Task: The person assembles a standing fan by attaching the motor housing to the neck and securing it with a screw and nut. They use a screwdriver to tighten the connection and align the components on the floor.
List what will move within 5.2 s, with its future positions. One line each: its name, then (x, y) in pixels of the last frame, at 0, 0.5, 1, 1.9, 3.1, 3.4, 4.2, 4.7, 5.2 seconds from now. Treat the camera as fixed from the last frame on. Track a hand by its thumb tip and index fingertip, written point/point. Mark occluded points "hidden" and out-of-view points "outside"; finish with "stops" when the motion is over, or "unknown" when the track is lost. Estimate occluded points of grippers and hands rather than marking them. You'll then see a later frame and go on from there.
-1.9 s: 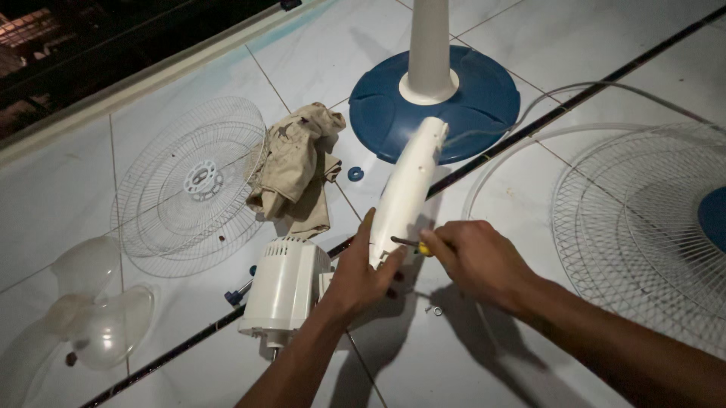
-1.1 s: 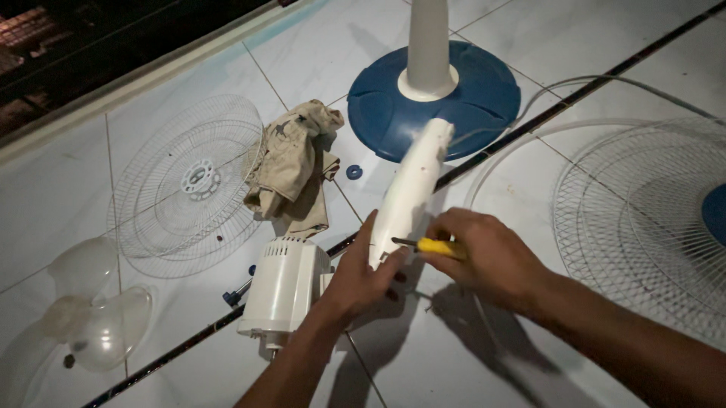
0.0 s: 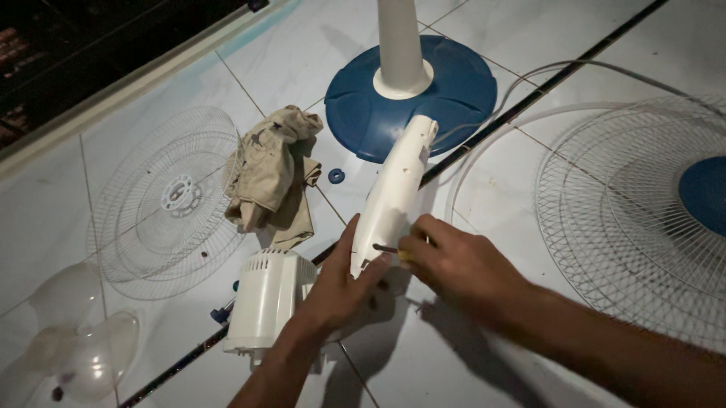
yellow-handled screwdriver: (402, 254) (416, 255) (462, 243) (465, 276) (440, 333) (428, 350) stops
white fan neck with blue control panel: (396, 193) (393, 195) (405, 188) (432, 223) (380, 203) (377, 206) (399, 215) (414, 238) (416, 239)
left hand: (387, 257)/(367, 209) (388, 263)/(356, 215) (372, 279)/(378, 216) (408, 307)/(414, 254) (354, 265)/(335, 231) (362, 258)/(342, 225) (368, 251)/(362, 228) (312, 302)/(271, 221) (323, 309)/(325, 279)
right hand: (409, 268)/(403, 248) (401, 266)/(402, 254) (460, 238)/(465, 265) (466, 267)/(470, 297) (441, 340)/(452, 321) (406, 314)/(412, 308) (419, 223)/(420, 227) (409, 216)/(419, 213) (409, 219)/(420, 212)

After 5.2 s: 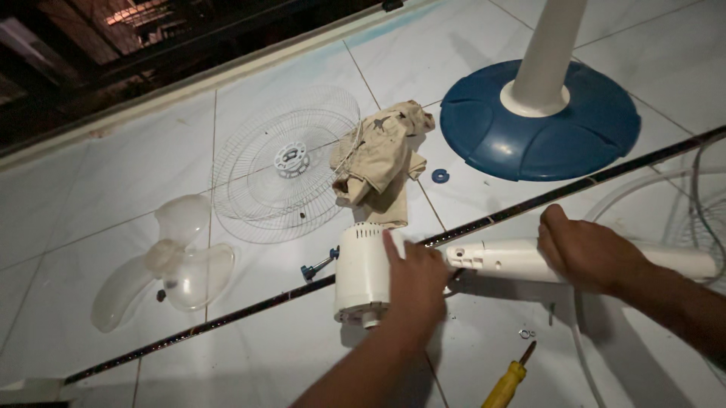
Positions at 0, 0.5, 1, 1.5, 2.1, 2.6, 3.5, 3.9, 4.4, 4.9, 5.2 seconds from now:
white fan neck with blue control panel: (567, 261) (563, 261) (571, 263) (565, 262) (562, 265) (560, 265) (560, 265) (573, 261) (580, 268) (581, 271) (586, 275)
white fan motor housing: (370, 275) (365, 274) (368, 268) (366, 270) (367, 267) (372, 263) (375, 267) (374, 261) (368, 266) (368, 268) (374, 263)
left hand: (425, 300)/(433, 272) (427, 317)/(422, 260) (427, 314)/(419, 272) (428, 312)/(428, 258) (461, 285)/(446, 250) (425, 306)/(412, 226) (451, 286)/(443, 278) (449, 285)/(445, 279) (436, 336)/(425, 259) (429, 303)/(427, 269) (440, 341)/(438, 272)
right hand: (538, 240)/(549, 236) (524, 236)/(534, 231) (520, 245)/(538, 248) (527, 233)/(542, 236) (528, 253)/(533, 243) (536, 218)/(543, 221) (510, 262)/(519, 255) (507, 322)/(497, 264) (507, 307)/(505, 259) (513, 305)/(512, 263) (510, 321)/(508, 268)

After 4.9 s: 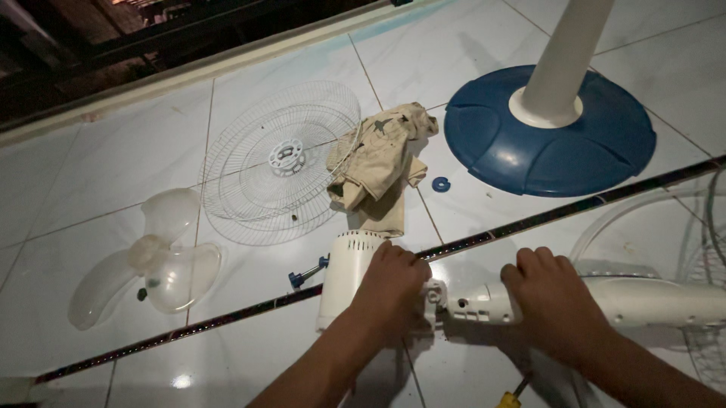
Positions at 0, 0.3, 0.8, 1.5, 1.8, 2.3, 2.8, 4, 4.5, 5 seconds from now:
white fan neck with blue control panel: (588, 303) (594, 309) (595, 312) (603, 273) (590, 266) (563, 273) (636, 319) (646, 325) (636, 309) (618, 332)
white fan motor housing: (356, 282) (361, 278) (362, 277) (453, 335) (441, 344) (435, 307) (408, 282) (400, 272) (400, 272) (392, 271)
left hand: (420, 321)/(420, 284) (430, 364)/(432, 289) (422, 336)/(418, 253) (420, 328)/(455, 277) (417, 325)/(440, 289) (425, 322)/(441, 267) (472, 357)/(462, 264) (459, 342)/(465, 280) (458, 338)/(463, 278) (455, 329)/(458, 283)
right hand: (509, 328)/(510, 283) (505, 347)/(506, 288) (513, 344)/(508, 285) (527, 302)/(492, 260) (519, 285)/(493, 253) (502, 301)/(500, 255) (540, 337)/(548, 291) (538, 317)/(541, 280) (548, 303)/(551, 285) (531, 330)/(535, 304)

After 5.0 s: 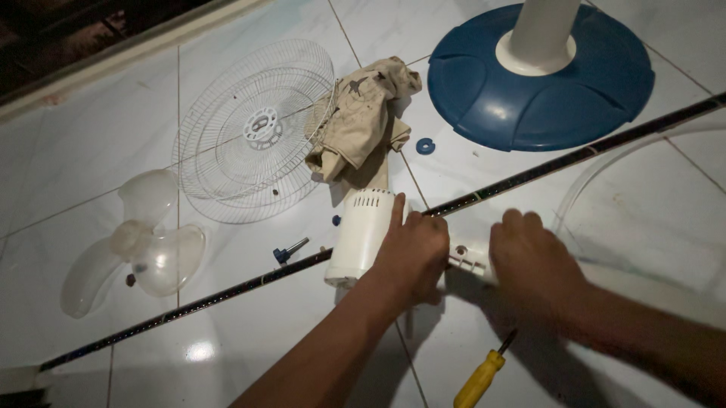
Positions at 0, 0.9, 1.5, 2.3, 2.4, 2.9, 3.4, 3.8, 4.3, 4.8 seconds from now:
white fan neck with blue control panel: (592, 289) (567, 236) (562, 221) (562, 268) (560, 251) (560, 225) (579, 253) (586, 260) (580, 258) (579, 255)
white fan motor housing: (368, 240) (360, 232) (358, 235) (359, 232) (361, 228) (357, 225) (364, 248) stops
left hand: (435, 294)/(436, 248) (435, 278)/(422, 221) (435, 283)/(425, 228) (428, 280)/(422, 240) (433, 257)/(435, 242) (430, 277)/(427, 228) (453, 281)/(436, 253) (454, 278)/(437, 265) (444, 308)/(445, 251) (445, 307)/(440, 256)
right hand: (511, 288)/(515, 262) (486, 257)/(482, 211) (487, 244)/(473, 209) (480, 262)/(488, 239) (473, 245)/(471, 232) (470, 226)/(468, 213) (490, 253)/(485, 228) (488, 247)/(484, 224) (473, 276)/(481, 233) (486, 262)/(481, 225)

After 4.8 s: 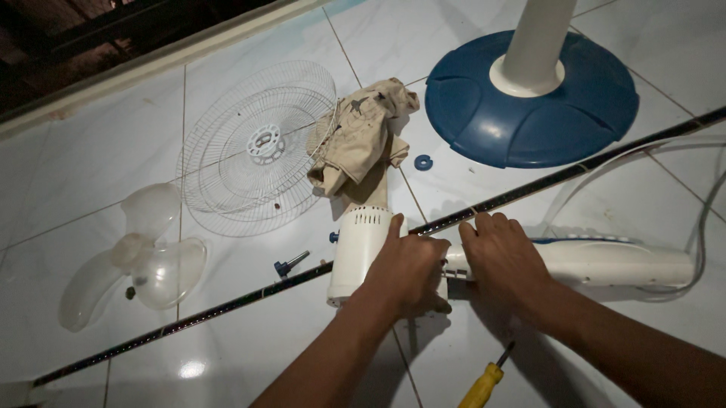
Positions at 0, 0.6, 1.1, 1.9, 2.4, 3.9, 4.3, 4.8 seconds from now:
white fan neck with blue control panel: (567, 262) (575, 264) (568, 269) (568, 269) (568, 269) (582, 279) (573, 277) (570, 281)
bolt with blue knob: (287, 267) (287, 267) (287, 267) (339, 243) (500, 257) (503, 263) (512, 229) (515, 246)
left hand: (442, 314)/(437, 264) (443, 314)/(443, 256) (357, 230)/(347, 206) (350, 246)/(351, 245) (465, 261)/(441, 237) (428, 314)/(451, 254) (431, 299)/(444, 248) (430, 308)/(439, 264)
right hand: (481, 271)/(475, 236) (483, 280)/(479, 245) (463, 305)/(471, 328) (470, 302)/(474, 270) (503, 286)/(506, 282) (507, 301)/(504, 268) (494, 233)/(505, 232) (523, 216)/(505, 220)

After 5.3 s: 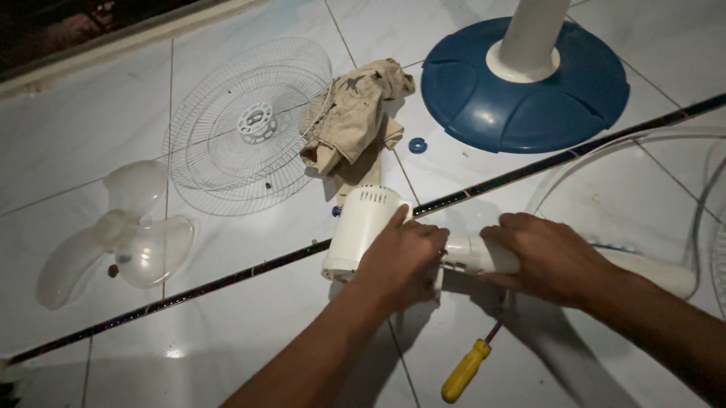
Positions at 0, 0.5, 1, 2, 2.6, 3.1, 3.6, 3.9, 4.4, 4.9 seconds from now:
bolt with blue knob: hidden hidden hidden (500, 227) (471, 249) (453, 256) (448, 256) (449, 252) (442, 256) (445, 256)
left hand: (426, 282)/(439, 250) (428, 292)/(443, 242) (429, 294)/(446, 243) (435, 258)/(438, 256) (432, 255)/(443, 249) (425, 259)/(435, 256) (429, 256)/(440, 251) (432, 264)/(436, 254) (433, 258)/(436, 256) (431, 274)/(436, 246)
right hand: (487, 283)/(481, 238) (489, 283)/(485, 238) (493, 283)/(485, 239) (494, 239)/(481, 221) (471, 269)/(461, 247) (464, 281)/(458, 250) (461, 278)/(459, 271) (456, 264)/(469, 272) (467, 269)/(466, 265) (468, 279)/(459, 259)

